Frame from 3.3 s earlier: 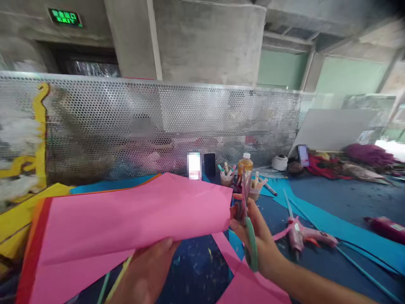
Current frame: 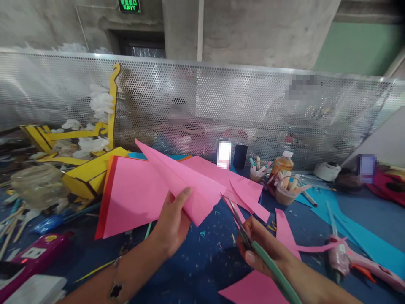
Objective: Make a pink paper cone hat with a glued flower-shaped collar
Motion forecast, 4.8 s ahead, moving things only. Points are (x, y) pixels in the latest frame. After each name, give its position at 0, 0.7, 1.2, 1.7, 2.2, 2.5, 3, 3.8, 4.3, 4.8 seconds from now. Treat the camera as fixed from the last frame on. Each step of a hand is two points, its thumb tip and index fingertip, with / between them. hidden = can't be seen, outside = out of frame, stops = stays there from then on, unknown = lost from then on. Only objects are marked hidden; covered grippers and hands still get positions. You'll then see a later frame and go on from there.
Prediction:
pink paper cone: (185, 184) (198, 192) (198, 191) (197, 190) (196, 189) (197, 191) (197, 192) (196, 192) (195, 191) (193, 190)
green-handled scissors: (247, 241) (247, 247) (246, 248) (246, 246) (249, 249) (250, 247) (249, 248) (248, 247) (247, 247) (244, 249)
left hand: (190, 186)/(186, 175) (203, 196)/(199, 184) (201, 196)/(197, 180) (200, 196)/(195, 181) (197, 194)/(195, 178) (199, 196)/(196, 180) (200, 197)/(197, 180) (199, 197)/(196, 181) (197, 199)/(196, 181) (197, 194)/(193, 179)
right hand: (247, 250)/(250, 246) (243, 265)/(252, 253) (241, 267)/(257, 257) (239, 267)/(257, 256) (249, 270)/(249, 251) (249, 270)/(255, 252) (249, 267)/(254, 252) (244, 263)/(261, 257) (242, 266)/(261, 260) (241, 283)/(252, 257)

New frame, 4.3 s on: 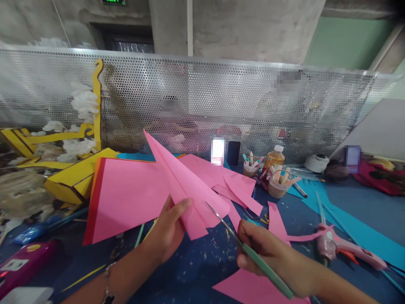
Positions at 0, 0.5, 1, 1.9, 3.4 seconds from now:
right hand: (233, 261)/(253, 253) (233, 277)/(245, 250) (238, 274)/(245, 251) (236, 260)/(248, 255) (238, 266)/(247, 249)

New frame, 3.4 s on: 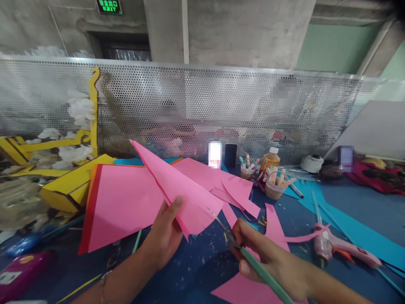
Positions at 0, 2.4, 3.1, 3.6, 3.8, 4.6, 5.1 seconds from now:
pink paper cone: (182, 193) (193, 183) (184, 189) (186, 188) (186, 188) (185, 185) (186, 185)
left hand: (183, 194)/(184, 186) (193, 203)/(195, 187) (189, 200)/(186, 184) (192, 198)/(187, 186) (191, 198)/(186, 185) (189, 195)/(190, 192) (190, 198)/(190, 193)
right hand: (235, 270)/(245, 252) (231, 255)/(246, 249) (241, 273)/(247, 263) (232, 271)/(247, 263) (231, 271)/(246, 259) (236, 266)/(242, 252) (235, 260)/(244, 253)

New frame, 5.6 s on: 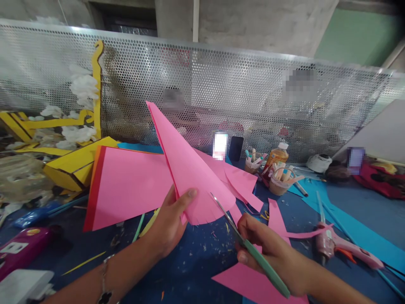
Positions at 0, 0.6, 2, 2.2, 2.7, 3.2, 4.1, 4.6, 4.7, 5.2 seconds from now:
pink paper cone: (192, 173) (192, 176) (191, 180) (191, 181) (190, 180) (190, 179) (188, 178) (189, 181) stops
left hand: (196, 187)/(194, 173) (196, 187)/(195, 172) (197, 193)/(193, 175) (197, 192)/(195, 175) (197, 191)/(193, 175) (195, 190)/(190, 173) (194, 184)/(190, 171) (195, 185)/(193, 176) (196, 185)/(193, 178) (197, 188)/(195, 185)
right hand: (235, 251)/(248, 247) (231, 251)/(246, 244) (237, 263)/(245, 246) (236, 253)/(245, 245) (233, 255)/(248, 247) (232, 256)/(250, 247) (237, 261)/(243, 243) (238, 250)/(247, 238) (238, 253)/(246, 240) (239, 258)/(248, 245)

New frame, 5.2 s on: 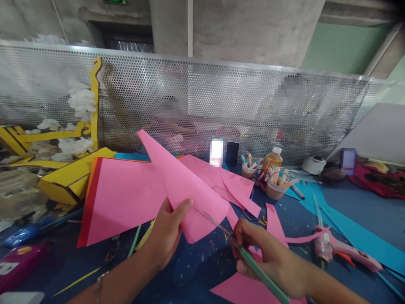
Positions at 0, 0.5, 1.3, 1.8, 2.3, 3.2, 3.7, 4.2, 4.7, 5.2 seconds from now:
right hand: (237, 267)/(245, 253) (232, 266)/(246, 253) (234, 264)/(248, 257) (233, 263)/(244, 250) (230, 263)/(241, 251) (236, 267)/(243, 251) (236, 264)/(246, 249) (238, 264)/(247, 249) (235, 263)/(248, 249) (233, 261)/(252, 251)

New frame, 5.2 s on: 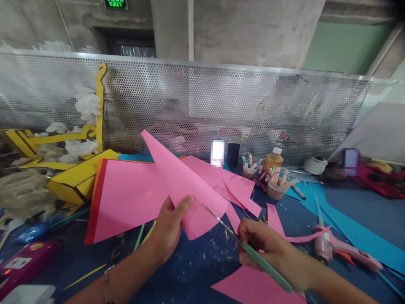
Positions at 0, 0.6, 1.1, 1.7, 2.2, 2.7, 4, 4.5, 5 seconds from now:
green-handled scissors: (238, 240) (237, 238) (236, 241) (238, 241) (231, 236) (224, 232) (242, 236) stops
left hand: (192, 193)/(193, 191) (190, 191)/(188, 179) (189, 187)/(185, 179) (195, 193)/(190, 184) (195, 197)/(183, 190) (195, 195)/(182, 186) (187, 186)/(183, 174) (193, 191)/(192, 183) (193, 192)/(191, 184)
right hand: (233, 258)/(252, 249) (236, 257)/(253, 251) (237, 265)/(243, 251) (239, 264)/(248, 250) unknown

